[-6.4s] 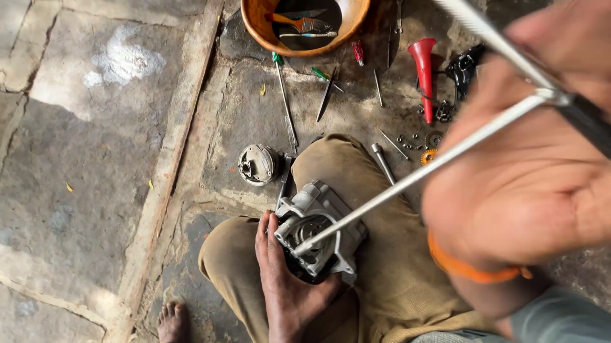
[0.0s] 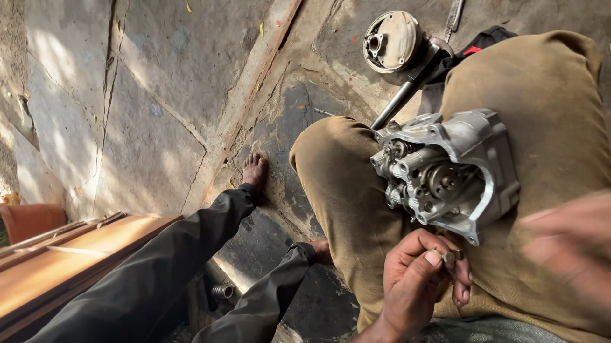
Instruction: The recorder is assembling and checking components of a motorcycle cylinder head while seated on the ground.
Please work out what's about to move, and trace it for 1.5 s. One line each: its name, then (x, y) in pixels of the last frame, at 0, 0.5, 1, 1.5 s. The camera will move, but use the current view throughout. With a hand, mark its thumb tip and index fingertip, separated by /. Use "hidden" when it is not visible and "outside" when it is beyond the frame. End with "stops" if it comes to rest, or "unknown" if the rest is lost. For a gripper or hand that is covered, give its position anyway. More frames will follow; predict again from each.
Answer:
small metal clip with pin: (451, 267) (472, 269) (494, 271) (501, 274)
left hand: (433, 253)/(446, 259) (468, 276)/(478, 260) (478, 280)/(469, 267) (484, 282)/(472, 267)
right hand: (516, 265)/(509, 239) (540, 251)/(519, 238) (517, 271)/(508, 257) (531, 278)/(522, 259)

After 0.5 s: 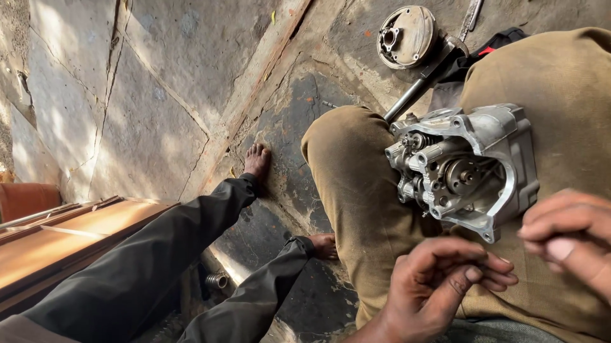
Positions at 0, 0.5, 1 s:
small metal clip with pin: (476, 264) (497, 266) (505, 270)
left hand: (474, 270)/(484, 254) (484, 274)/(476, 260) (490, 276)/(478, 261)
right hand: (543, 248)/(523, 235) (519, 268)/(510, 254) (533, 275)/(525, 256)

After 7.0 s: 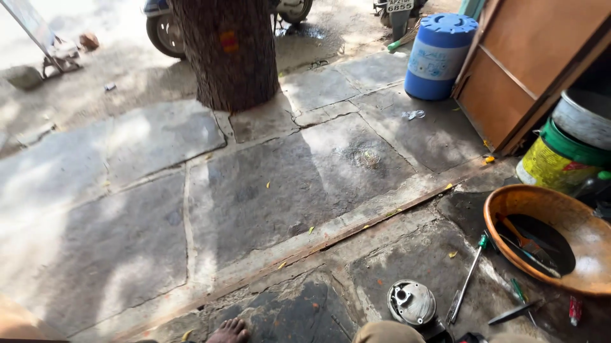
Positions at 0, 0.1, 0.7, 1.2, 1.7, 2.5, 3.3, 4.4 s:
left hand: (248, 340)/(248, 330) outside (387, 340)/(385, 335) (291, 313)/(295, 303) (294, 316)/(299, 303) outside outside outside

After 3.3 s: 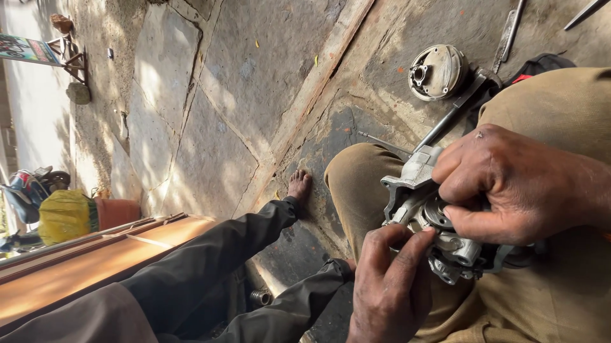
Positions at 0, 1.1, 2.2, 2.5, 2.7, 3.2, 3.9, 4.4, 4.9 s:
aluminium cylinder head: (444, 217) (469, 224) (489, 221) stops
left hand: (422, 258)/(427, 228) (523, 295)/(472, 246) (500, 298)/(448, 223) (481, 290)/(458, 232) (472, 278)/(457, 238) (447, 260)/(460, 236) (458, 261)/(456, 230) (458, 260)/(461, 228) (455, 257)/(462, 231)
right hand: (454, 217)/(504, 202) (496, 248)/(539, 250) (525, 286)/(500, 253) (522, 288)/(496, 251) (515, 290)/(496, 250) (519, 287)/(499, 251) (525, 282)/(509, 252) (524, 282)/(508, 250) (525, 282)/(505, 242)

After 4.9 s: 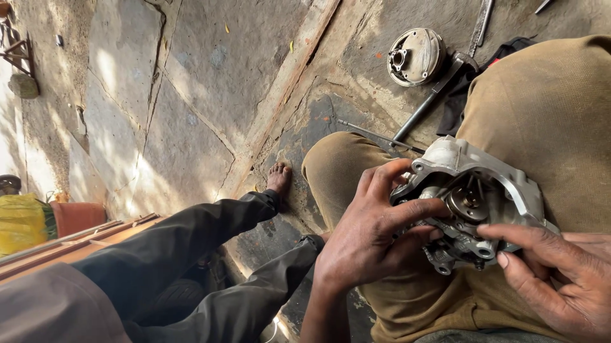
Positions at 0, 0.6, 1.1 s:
aluminium cylinder head: (470, 205) (465, 207) (455, 208)
left hand: (437, 238)/(442, 212) (423, 219)/(430, 187) (405, 206)/(422, 189)
right hand: (502, 260)/(483, 222) (505, 233)/(496, 200) (517, 221)/(505, 191)

